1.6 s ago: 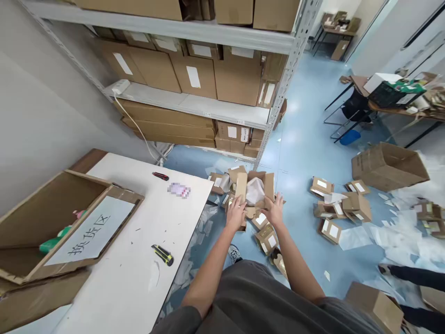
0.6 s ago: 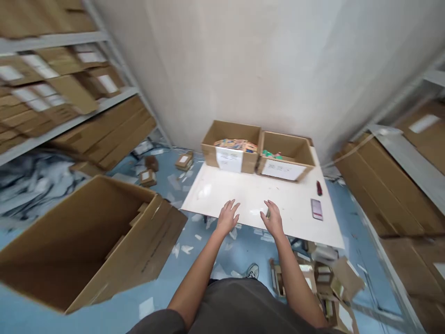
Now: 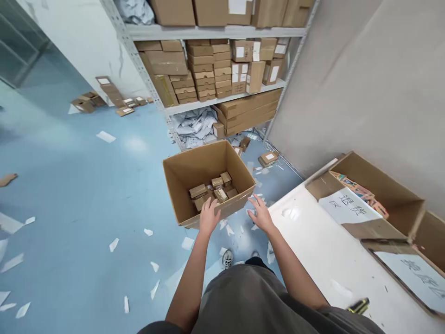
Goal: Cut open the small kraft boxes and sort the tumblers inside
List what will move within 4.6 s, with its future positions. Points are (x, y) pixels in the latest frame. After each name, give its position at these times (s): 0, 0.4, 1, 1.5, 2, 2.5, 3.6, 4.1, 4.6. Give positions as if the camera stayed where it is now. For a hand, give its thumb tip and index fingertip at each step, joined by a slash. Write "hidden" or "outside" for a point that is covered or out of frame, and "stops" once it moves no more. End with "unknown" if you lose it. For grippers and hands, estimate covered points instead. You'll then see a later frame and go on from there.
small taped kraft box: (220, 195) (220, 195) (220, 195) (220, 195) (220, 195) (214, 198) (215, 191) (212, 164) (289, 186)
left hand: (218, 210)/(217, 200) (219, 198)/(216, 189) (212, 193)/(209, 185) (214, 204)/(213, 198) (219, 207)/(217, 201) (218, 212)/(219, 204) (216, 203)/(213, 190) (216, 180)/(215, 161) (274, 198)/(293, 182)
right hand: (250, 210)/(248, 198) (243, 184)/(241, 174) (225, 181)/(221, 172) (220, 196)/(216, 190) (223, 200)/(219, 193) (223, 209)/(215, 200) (224, 202)/(214, 193) (222, 180)/(212, 162) (284, 204)/(288, 182)

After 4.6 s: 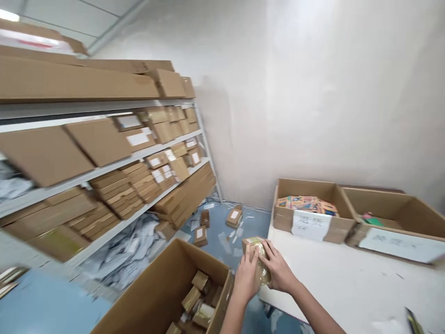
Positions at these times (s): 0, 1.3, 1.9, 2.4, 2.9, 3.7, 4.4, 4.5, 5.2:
small taped kraft box: (257, 260) (334, 275) (333, 265) (334, 268) (335, 269) (334, 271) (334, 260) (334, 261) (329, 260)
left hand: (256, 285)/(259, 248) (331, 266)/(322, 247) (328, 281)/(330, 263) (329, 253)/(320, 245) (341, 283)/(332, 262) (341, 290)/(329, 262) (340, 260)/(328, 245) (342, 272)/(329, 250) (330, 268)/(318, 244)
right hand: (270, 283)/(256, 252) (340, 268)/(345, 256) (348, 292)/(341, 267) (346, 257)/(342, 248) (348, 286)/(344, 267) (352, 293)/(342, 267) (347, 256)/(341, 246) (351, 268)/(344, 251) (342, 263)/(339, 250)

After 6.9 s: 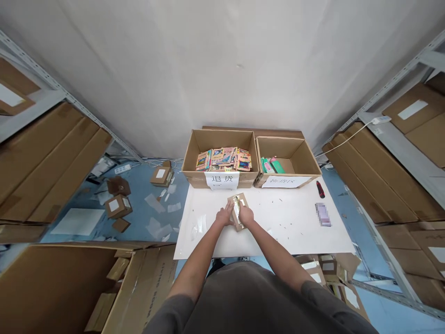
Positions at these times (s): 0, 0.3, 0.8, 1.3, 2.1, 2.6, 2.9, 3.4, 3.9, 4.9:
small taped kraft box: (238, 212) (238, 212) (240, 213) (241, 212) (236, 220) stops
black and yellow utility knife: (241, 208) (237, 208) (246, 230) (261, 221) (258, 211) (263, 230) (264, 232) (264, 231) (268, 235) (262, 231)
left hand: (235, 227)/(235, 204) (236, 226)/(235, 204) (236, 227)/(236, 204) (236, 226)/(238, 205) (242, 234)/(245, 222) (240, 235)/(244, 221) (241, 236)/(243, 220) (241, 235)/(243, 223) (244, 227)/(242, 209) (246, 222)/(245, 211)
right hand: (240, 214)/(239, 201) (238, 217)/(238, 201) (247, 238)/(245, 226) (260, 228)/(261, 215) (249, 220)/(255, 206) (260, 231)/(259, 230) (260, 231)/(259, 232) (259, 231)/(259, 230) (264, 235)/(262, 237) (260, 236)/(260, 228)

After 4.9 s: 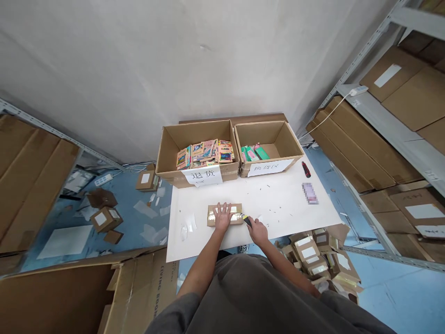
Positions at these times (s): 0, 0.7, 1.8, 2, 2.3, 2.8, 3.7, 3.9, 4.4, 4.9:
small taped kraft box: (225, 214) (225, 215) (236, 215) (239, 214) (238, 213) (228, 216) stops
black and yellow utility knife: (248, 222) (256, 222) (245, 196) (249, 195) (255, 219) (248, 209) (256, 231) (254, 231) (257, 233) (255, 226)
left hand: (234, 214)/(232, 204) (234, 213)/(231, 203) (235, 221)/(228, 212) (234, 221)/(233, 209) (234, 224)/(242, 217) (233, 229)/(235, 217) (232, 231)/(233, 213) (232, 230)/(233, 213) (234, 226)/(234, 214) (233, 217)/(230, 203)
right hand: (249, 225)/(249, 217) (257, 225)/(256, 217) (238, 197)/(246, 194) (242, 199)/(250, 195) (247, 222)/(254, 218) (244, 210)/(247, 208) (250, 227)/(253, 231) (249, 228)/(252, 231) (253, 229)/(256, 233) (254, 227)/(251, 224)

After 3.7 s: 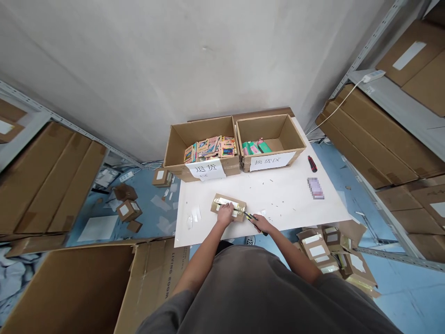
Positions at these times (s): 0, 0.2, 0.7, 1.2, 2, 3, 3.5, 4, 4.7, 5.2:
small taped kraft box: (229, 208) (228, 208) (228, 207) (229, 206) (230, 209) (237, 210) (224, 206) (216, 198) stops
black and yellow utility knife: (255, 223) (253, 223) (256, 224) (255, 218) (272, 211) (249, 221) (243, 214) (228, 212) (221, 194) (218, 193)
left hand: (232, 221)/(234, 205) (232, 221)/(234, 205) (235, 217)/(235, 206) (235, 209)/(232, 196) (235, 209)/(233, 199) unknown
right hand: (249, 219)/(252, 222) (249, 220)/(252, 223) (252, 220)/(255, 224) (253, 218)/(251, 216) (267, 214)/(269, 209) (243, 214)/(243, 210) (235, 210)/(236, 207) (222, 207)/(223, 202) (219, 199)/(221, 189) (217, 199)/(216, 187)

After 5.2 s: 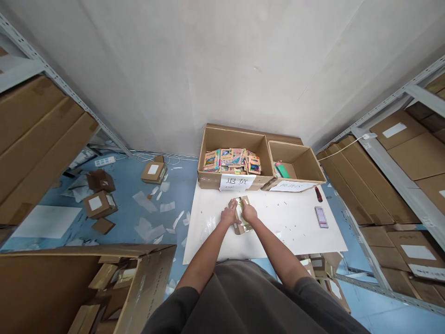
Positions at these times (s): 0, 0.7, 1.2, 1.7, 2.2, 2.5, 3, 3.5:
small taped kraft box: (241, 214) (242, 215) (242, 215) (239, 216) (233, 221) stops
black and yellow utility knife: (243, 207) (247, 227) (260, 236) (258, 226) (257, 221) (257, 230) (257, 236) (262, 244)
left hand: (243, 224)/(238, 203) (241, 224)/(237, 203) (240, 224)/(237, 202) (240, 230)/(245, 222) (238, 234)/(242, 223) (238, 235)/(242, 221) (238, 236)/(241, 220) (241, 227)/(242, 215)
right hand: (243, 214)/(242, 201) (247, 234)/(245, 223) (257, 238)/(255, 228) (248, 219)/(257, 215) (255, 218)/(254, 217) (257, 230)/(256, 230) (255, 236)/(255, 238) (259, 239)/(257, 240)

